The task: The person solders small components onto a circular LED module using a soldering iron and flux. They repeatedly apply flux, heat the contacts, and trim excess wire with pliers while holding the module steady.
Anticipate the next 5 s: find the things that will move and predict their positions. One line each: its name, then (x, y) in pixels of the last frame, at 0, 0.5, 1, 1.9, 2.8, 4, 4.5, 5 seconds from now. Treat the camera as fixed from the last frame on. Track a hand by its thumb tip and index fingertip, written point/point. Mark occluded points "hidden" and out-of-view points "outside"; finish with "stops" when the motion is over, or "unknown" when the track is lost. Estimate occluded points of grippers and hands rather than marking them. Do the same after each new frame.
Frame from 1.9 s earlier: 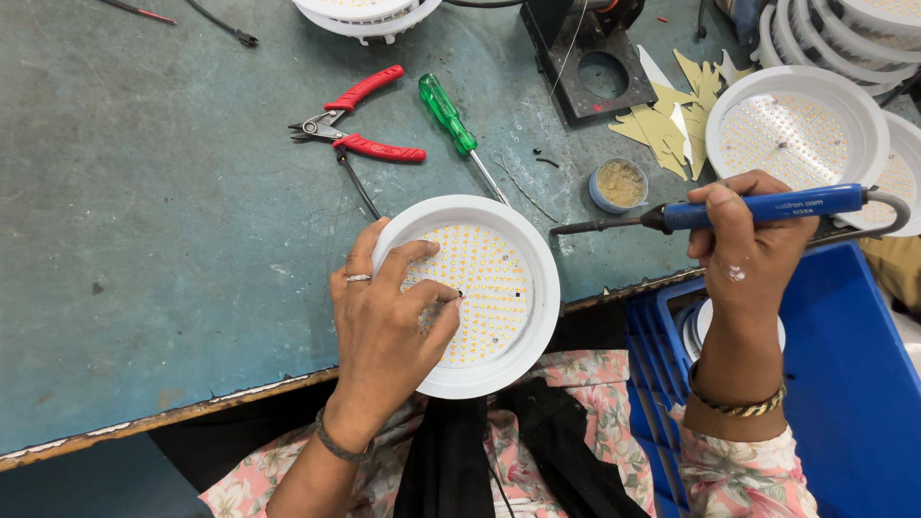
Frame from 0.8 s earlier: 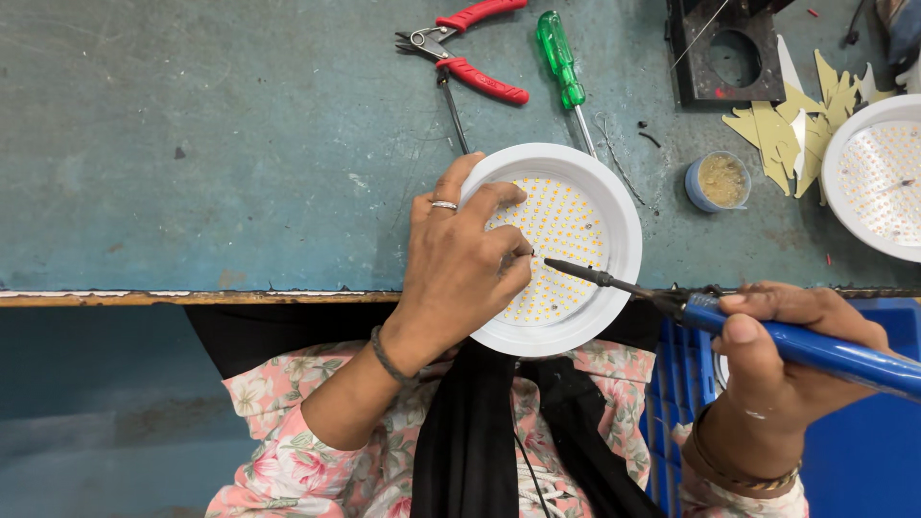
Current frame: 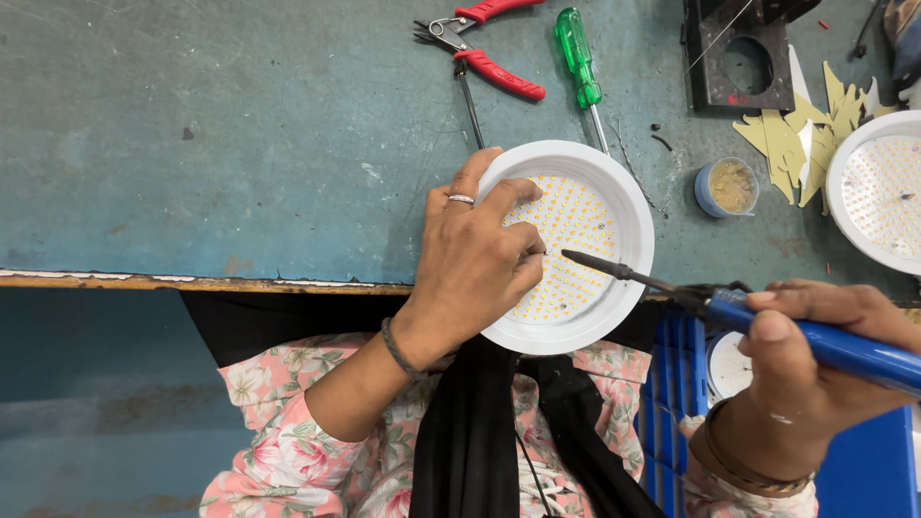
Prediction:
round white LED module: (553, 246) (550, 247) (545, 246) (461, 237) (450, 237) (445, 240) (444, 245) (445, 249)
blue soldering iron: (760, 319) (775, 305) (683, 197) (572, 170) (560, 167) stops
left hand: (533, 259)/(529, 254) (530, 253)/(531, 240) (496, 270)/(496, 250) (454, 217)/(448, 189) (457, 261)/(458, 234) (443, 244)/(427, 243) (422, 255)/(411, 258) (421, 263)/(423, 255)
right hand: (756, 310)/(778, 316) (804, 310)/(827, 297) (658, 245)/(679, 213) (527, 246)/(553, 190) (531, 246)/(553, 183) (523, 253)/(544, 188) (525, 254)/(550, 193) (524, 252)/(550, 194)

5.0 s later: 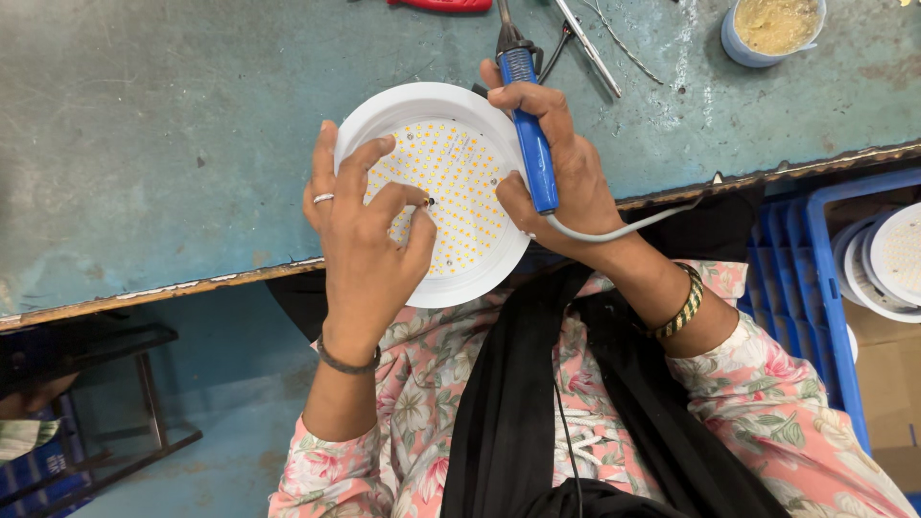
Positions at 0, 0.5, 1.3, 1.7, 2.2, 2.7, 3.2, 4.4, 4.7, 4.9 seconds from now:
round white LED module: (430, 194) (448, 176) (467, 146) (468, 192) (464, 191) (460, 192) (464, 190) (465, 193) (458, 192) (452, 190)
blue soldering iron: (518, 76) (552, 71) (577, 94) (557, 89) (560, 68) (549, 59) (615, 73) (872, 7) outside (902, 11)
green-handled screwdriver: (561, 6) (587, 9) outside stops
left hand: (420, 214)/(420, 206) (436, 195)/(444, 191) (450, 159)/(455, 151) (449, 206)/(460, 196) (454, 211)/(453, 205) (448, 212)/(442, 209) (448, 203)/(438, 202) (449, 204)/(438, 206) (443, 204)/(433, 204) (438, 199)/(430, 198)
right hand: (516, 176)/(510, 102) (536, 162)/(538, 107) (533, 184)/(558, 119) (544, 187)/(545, 118) (540, 173)/(553, 103) (537, 167)/(542, 95) (549, 169)/(603, 86) (719, 96)/(849, 2) (736, 75)/outside (752, 89)/outside

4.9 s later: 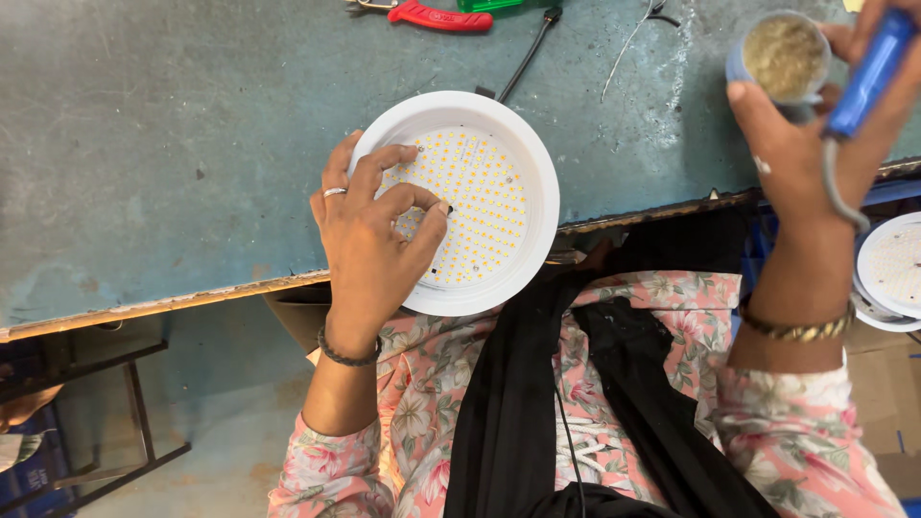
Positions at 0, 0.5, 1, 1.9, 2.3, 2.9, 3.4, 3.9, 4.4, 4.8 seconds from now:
round white LED module: (453, 203) (466, 199) (468, 196) (468, 197) (466, 198) (473, 196) (470, 199) (470, 200) stops
blue soldering iron: (895, 32) (553, 106) (524, 103) (515, 119) (516, 119) outside outside (842, 140) (705, 201) (624, 232)
small blue flux cup: (780, 59) (500, 191) (471, 183) (463, 196) (463, 199) (642, 99) (719, 69) (703, 67) stops
left hand: (439, 211)/(432, 210) (451, 210)/(446, 206) (455, 202)/(446, 206) (452, 198)/(445, 204) (454, 199)/(444, 206) (452, 202)/(443, 203) (449, 208)/(439, 213) (450, 212)/(438, 215) stops
right hand: (749, 104)/(874, 15) (514, 233)/(539, 150) (502, 222)/(503, 146) (495, 230)/(490, 166) (496, 232)/(491, 169) (639, 149)/(756, 72) (699, 112)/(815, 38) (719, 126)/(818, 40) (729, 211)/(718, 182) (578, 225)/(585, 204)

